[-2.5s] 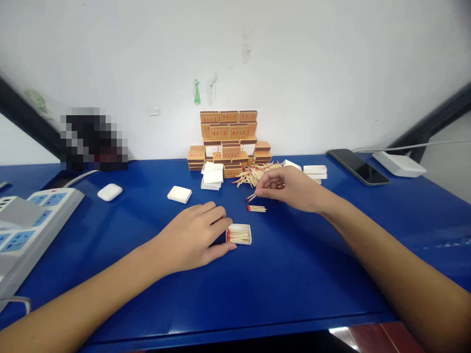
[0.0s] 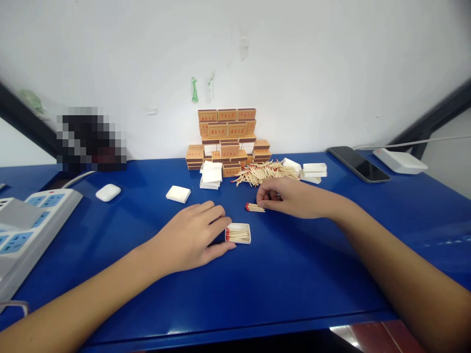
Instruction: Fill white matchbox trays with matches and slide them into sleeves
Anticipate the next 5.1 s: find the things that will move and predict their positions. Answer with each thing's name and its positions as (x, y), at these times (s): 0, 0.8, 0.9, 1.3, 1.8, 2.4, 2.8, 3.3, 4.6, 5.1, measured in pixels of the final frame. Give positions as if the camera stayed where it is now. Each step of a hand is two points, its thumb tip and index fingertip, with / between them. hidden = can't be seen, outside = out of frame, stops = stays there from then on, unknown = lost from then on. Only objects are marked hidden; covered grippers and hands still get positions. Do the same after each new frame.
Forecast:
red-tipped match: hidden hidden hidden hidden hidden hidden (255, 192) (251, 197) (258, 203) (257, 204)
right hand: (262, 206)/(263, 208) (276, 199)/(281, 199) (276, 199)/(280, 199) (271, 195)/(277, 196) (269, 196)/(273, 198) (262, 189)/(256, 193) (256, 186)/(259, 190) (256, 199)/(261, 199) (265, 203)/(266, 207) (265, 204)/(266, 206)

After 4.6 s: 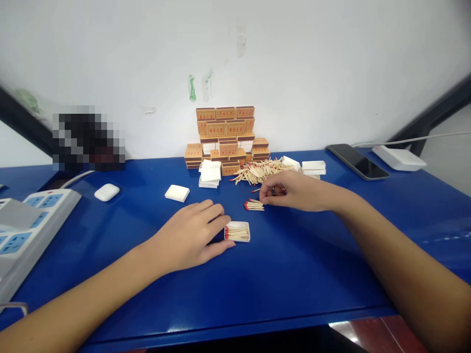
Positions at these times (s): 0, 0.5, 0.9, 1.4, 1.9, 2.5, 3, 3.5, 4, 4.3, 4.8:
white matchbox tray: (237, 231) (237, 231) (238, 231) (237, 232) (237, 231) (237, 230) (236, 225) (233, 220) stops
small bunch of red-tipped matches: (254, 207) (254, 207) (254, 207) (254, 207) (254, 207) (253, 205) (254, 201) (259, 184) (237, 215) stops
red-tipped match: (257, 190) (257, 190) (257, 190) (257, 190) (255, 195) (253, 206) (254, 204) (249, 198) hidden hidden hidden
left hand: (234, 242)/(232, 222) (234, 242)/(231, 223) (234, 242)/(231, 223) (234, 242)/(231, 223) (234, 241)/(231, 223) (234, 241)/(231, 222) (233, 234)/(229, 218) (230, 229)/(225, 215) stops
right hand: (264, 201)/(264, 205) (263, 202)/(265, 204) (259, 200)/(260, 204) (263, 188)/(266, 192) (255, 195)/(259, 200) (251, 204)/(261, 208) (255, 199)/(263, 204) (260, 185)/(268, 190) (242, 213)/(248, 216) (239, 213)/(243, 215) (243, 209)/(244, 214)

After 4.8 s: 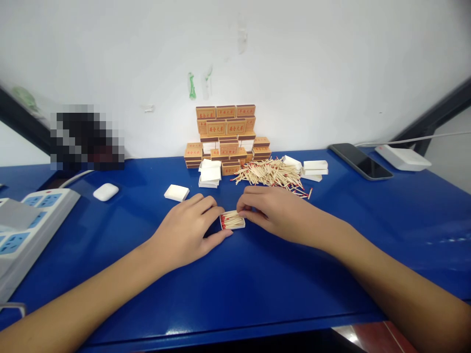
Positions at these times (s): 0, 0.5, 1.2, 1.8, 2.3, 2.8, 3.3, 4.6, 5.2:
right hand: (242, 212)/(243, 216) (247, 214)/(247, 220) (246, 215)/(247, 218) (243, 214)/(239, 220) (250, 224)/(247, 233) (249, 220)/(238, 225) (251, 211)/(246, 215) (251, 215)/(243, 221) (249, 215)/(244, 222)

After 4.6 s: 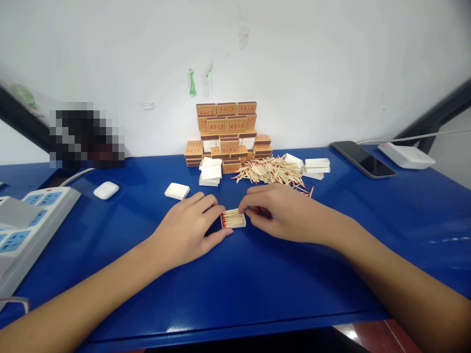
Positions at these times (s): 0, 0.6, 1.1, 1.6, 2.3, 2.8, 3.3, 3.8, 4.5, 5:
red-tipped match: hidden hidden hidden hidden (256, 203) (256, 203) (255, 208) (235, 212) hidden hidden
right hand: (252, 213)/(244, 219) (250, 213)/(244, 220) (249, 217)/(237, 222) (248, 218)/(236, 224) (268, 199)/(265, 200) (262, 204)/(264, 207) (261, 212)/(266, 213) (247, 208)/(246, 211) (244, 217)/(245, 221) (238, 218)/(240, 222)

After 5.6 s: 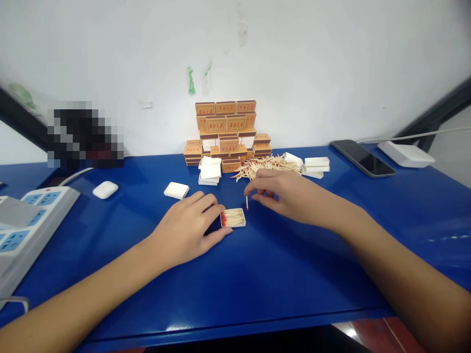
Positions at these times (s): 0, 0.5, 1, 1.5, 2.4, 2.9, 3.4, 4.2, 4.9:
red-tipped match: hidden hidden hidden (288, 199) (252, 202) (227, 205) (228, 209) hidden hidden
right hand: (257, 195)/(246, 198) (249, 199)/(254, 204) (255, 187)/(257, 192) (286, 201)/(296, 198) (257, 192)/(257, 191) (231, 203)/(232, 205) (240, 200)/(239, 202) (283, 203)/(295, 207) (283, 193)/(287, 194)

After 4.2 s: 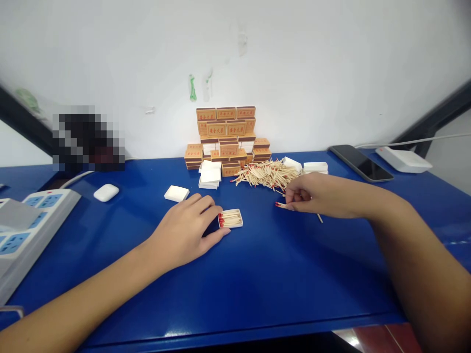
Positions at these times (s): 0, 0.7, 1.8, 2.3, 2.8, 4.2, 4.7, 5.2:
red-tipped match: (284, 205) (276, 208) (272, 211) (266, 214) stops
red-tipped match: hidden hidden hidden hidden hidden (284, 209) (260, 211) (261, 213)
red-tipped match: hidden hidden hidden hidden hidden (286, 215) (278, 210) (270, 205)
right hand: (283, 207)/(294, 211) (282, 198)/(286, 199) (282, 210)/(279, 213) (274, 215)/(273, 218) (279, 206)/(277, 210) (285, 206)/(289, 211) (261, 207)/(267, 215) (278, 216)/(283, 221)

